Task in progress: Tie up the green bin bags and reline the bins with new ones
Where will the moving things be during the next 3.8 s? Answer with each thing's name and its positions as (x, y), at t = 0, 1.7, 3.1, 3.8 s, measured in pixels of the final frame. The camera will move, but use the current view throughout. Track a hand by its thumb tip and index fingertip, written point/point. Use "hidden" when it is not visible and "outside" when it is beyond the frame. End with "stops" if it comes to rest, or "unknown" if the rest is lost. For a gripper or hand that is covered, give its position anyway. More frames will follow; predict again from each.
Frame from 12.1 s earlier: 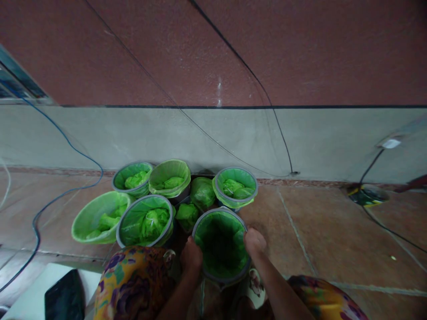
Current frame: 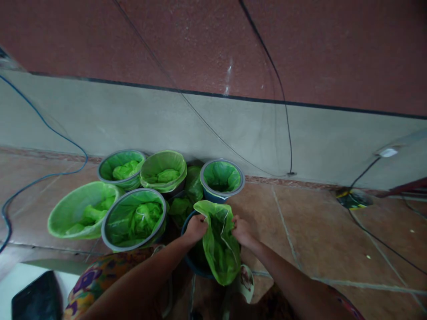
green drawstring bin bag: (219, 242) (209, 251) (225, 235) (220, 246)
left hand: (205, 226)/(207, 229) (209, 232)/(216, 230) (211, 228)/(212, 231) (226, 229)/(221, 234)
right hand: (229, 230)/(228, 226) (223, 264)/(213, 256) (247, 227)/(250, 233) (225, 240)/(220, 238)

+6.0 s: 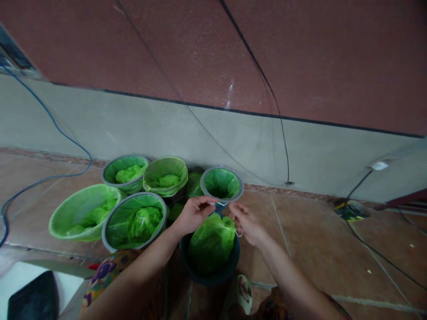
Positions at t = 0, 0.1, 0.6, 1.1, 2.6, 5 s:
left hand: (217, 208)/(220, 204) (223, 211)/(227, 205) (225, 216)/(230, 219) (211, 206)/(213, 213) (217, 224)/(222, 225) unknown
right hand: (221, 211)/(222, 208) (206, 226)/(208, 218) (230, 198)/(227, 207) (227, 218)/(227, 207) (223, 221)/(222, 226) (221, 206)/(216, 213)

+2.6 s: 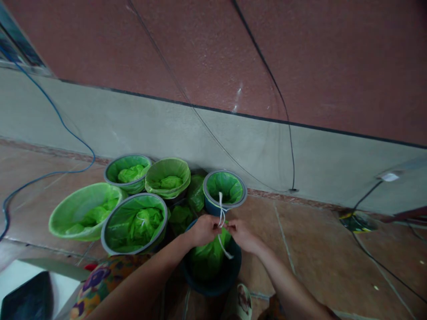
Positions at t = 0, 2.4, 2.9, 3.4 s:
right hand: (226, 228)/(225, 234) (226, 212)/(219, 219) (221, 234)/(223, 239) (220, 224)/(218, 228)

